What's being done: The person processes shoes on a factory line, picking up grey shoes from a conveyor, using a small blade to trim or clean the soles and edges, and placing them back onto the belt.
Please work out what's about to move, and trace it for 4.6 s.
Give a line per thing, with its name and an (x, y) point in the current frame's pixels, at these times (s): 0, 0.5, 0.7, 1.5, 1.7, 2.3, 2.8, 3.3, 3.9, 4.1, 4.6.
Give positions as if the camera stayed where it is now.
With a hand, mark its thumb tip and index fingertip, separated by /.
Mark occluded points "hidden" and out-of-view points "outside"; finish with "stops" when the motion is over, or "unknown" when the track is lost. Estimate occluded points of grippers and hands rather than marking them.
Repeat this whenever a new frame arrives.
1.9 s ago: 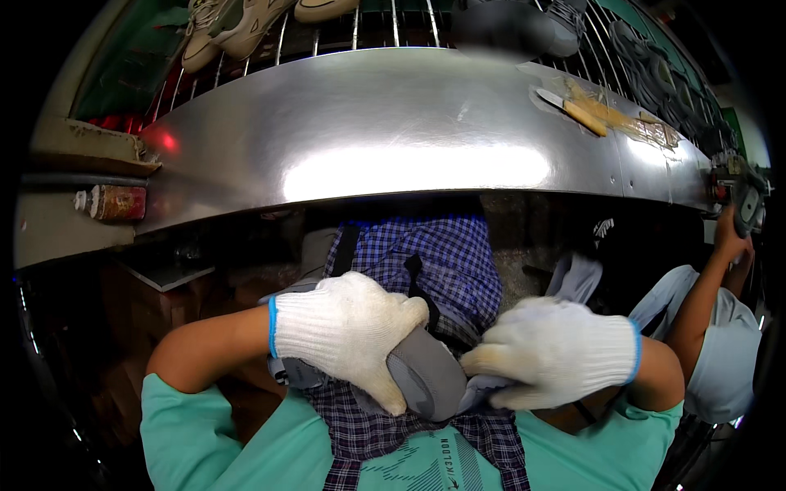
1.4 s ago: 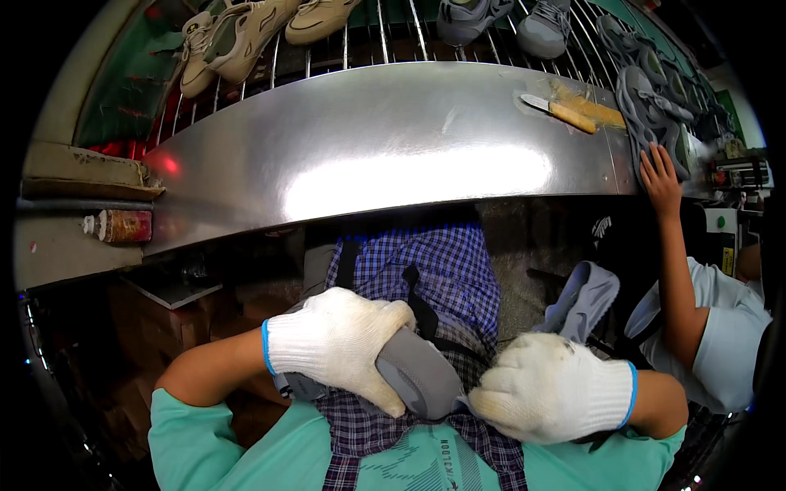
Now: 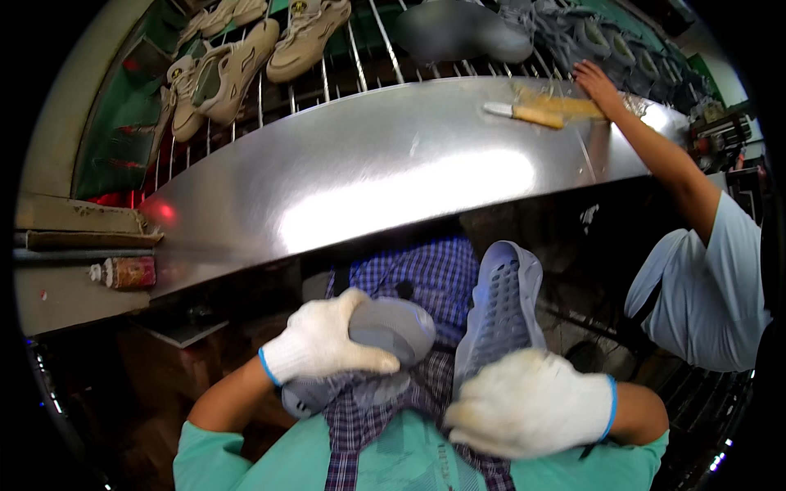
grey laced shoe upper: (362, 350) (319, 352) (327, 328) (212, 289) (227, 269) (229, 257) (229, 246) (248, 249) (204, 283) (207, 288) (189, 350)
grey rubber sole: (501, 322) (519, 323) (562, 256) (308, 133) (322, 138) (308, 140) (308, 140) (308, 140) (308, 140) (308, 140) (318, 163)
left hand: (391, 373)/(353, 312) (339, 352)/(337, 299) (333, 324)/(334, 291) (142, 279)/(200, 218) (155, 253)/(211, 204) (141, 229)/(194, 189) (160, 231)/(206, 180) (162, 231)/(236, 178) (176, 239)/(264, 184) (186, 245)/(269, 191) (190, 293)/(255, 243)
right hand: (467, 439)/(472, 419) (618, 254)/(601, 256) (699, 168)/(681, 163) (374, 175)/(363, 133) (400, 167)/(397, 126) (329, 309)/(313, 223) (322, 260)/(300, 215) (337, 307)/(321, 236) (304, 401)/(242, 332) (310, 382)/(250, 321) (387, 223)/(390, 187)

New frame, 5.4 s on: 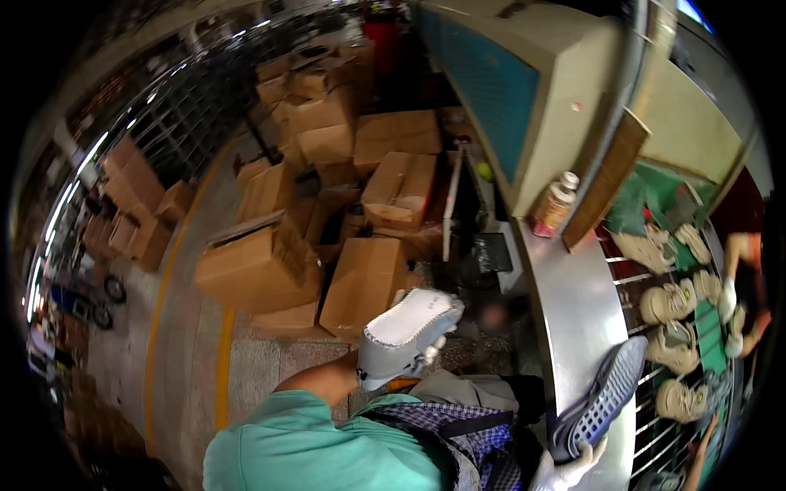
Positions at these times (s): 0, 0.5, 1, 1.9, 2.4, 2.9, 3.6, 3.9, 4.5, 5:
grey laced shoe upper: (405, 334) (347, 299) (360, 275) (360, 275) hidden hidden hidden hidden hidden hidden
grey rubber sole: (602, 399) (621, 403) (495, 338) hidden hidden hidden hidden hidden hidden hidden
beige rubber sole: (709, 440) (709, 440) (709, 440) (709, 440) (709, 440) (709, 440) hidden hidden (583, 304) (586, 292)
grey laced shoe upper: (652, 490) (652, 490) (652, 490) (652, 490) (652, 490) (652, 490) (652, 490) (652, 490) (652, 490) outside
left hand: (405, 292)/(451, 325) (339, 268)/(337, 283) (385, 293)/(373, 278) (379, 273)/(373, 274) (501, 425)/(537, 401) unknown
right hand: (554, 438)/(586, 441) (566, 447)/(597, 444) (484, 411)/(506, 388) (495, 435)/(520, 421) outside unknown

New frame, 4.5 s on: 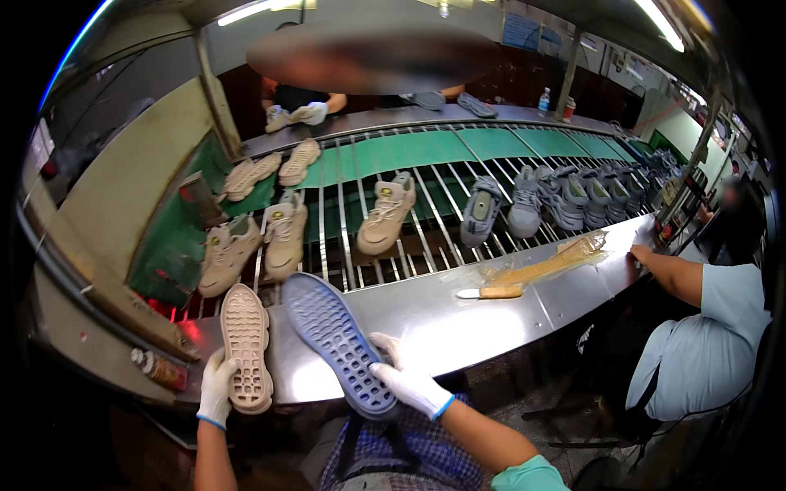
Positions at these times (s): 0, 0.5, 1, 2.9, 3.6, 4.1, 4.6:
grey rubber sole: (340, 344) (341, 355) (339, 362) (403, 382) (409, 424) (435, 428) (446, 430)
beige rubber sole: (246, 347) (222, 358) stops
grey laced shoe upper: (480, 211) (498, 212) (513, 216) (415, 450) (460, 436) (476, 445) (483, 446)
left hand: (235, 364)/(229, 346) (326, 377)/(301, 357) (311, 369)/(295, 355) (383, 438)/(379, 376) (412, 392)/(448, 360) (443, 403)/(478, 368) (432, 424)/(458, 384)
right hand: (373, 366)/(374, 336) (466, 224)/(490, 219) (520, 217)/(506, 216) (437, 424)/(412, 429) (451, 419)/(443, 409) (475, 411)/(465, 406) (501, 425)/(479, 422)

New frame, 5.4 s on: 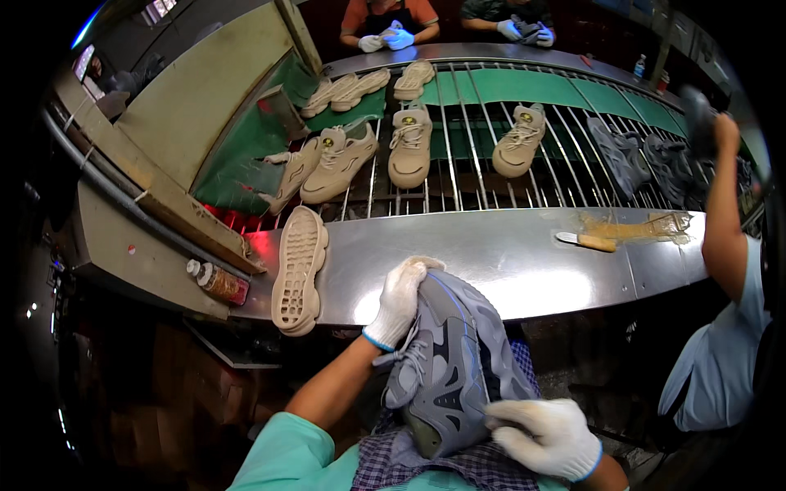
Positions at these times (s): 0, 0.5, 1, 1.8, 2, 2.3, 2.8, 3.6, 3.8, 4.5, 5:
grey rubber sole: (497, 350) (507, 382) (510, 379) (512, 400) (509, 400) (506, 402) (504, 371) (534, 361) (519, 379) (482, 421) (480, 408)
grey laced shoe upper: (442, 366) (450, 365) (445, 364) (444, 377) (447, 373) (443, 363) (457, 366) (480, 364) (462, 365) (474, 358) (475, 341)
left hand: (420, 265)/(439, 266) (435, 275)/(450, 277) (433, 273)/(442, 276) (475, 278)/(457, 290) (476, 278)/(459, 290) (426, 251)/(437, 262) (399, 264)/(424, 257) (478, 399)/(467, 341) (462, 398)/(448, 346) (479, 304)/(484, 308) (474, 438)/(473, 382)
right hand: (491, 440)/(493, 392) (485, 313)/(478, 284) (482, 327)/(488, 281) (484, 344)/(482, 296) (488, 369)/(484, 326) (487, 368)/(481, 325) (456, 339)/(469, 236) (523, 318)/(501, 288) (506, 359)/(505, 328) (495, 459)/(490, 405) (481, 441)/(497, 378)

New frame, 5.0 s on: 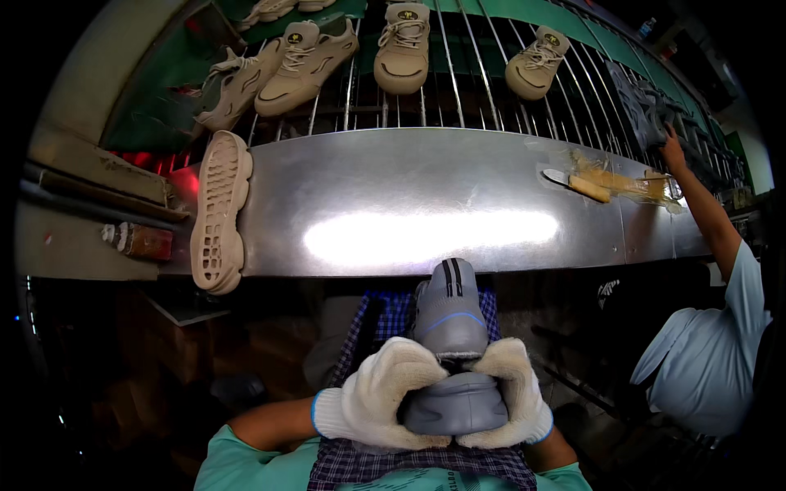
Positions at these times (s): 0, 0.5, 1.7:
grey rubber sole: (454, 405) (458, 380) (362, 150)
grey laced shoe upper: (450, 313) (449, 311) (366, 200)
small yellow-handled knife: (578, 185) (578, 185) (550, 184)
left hand: (446, 439)/(447, 376) (450, 418)/(434, 354) (301, 205)/(286, 201)
right hand: (454, 441)/(478, 366) (458, 423)/(479, 342) (541, 191)/(541, 168)

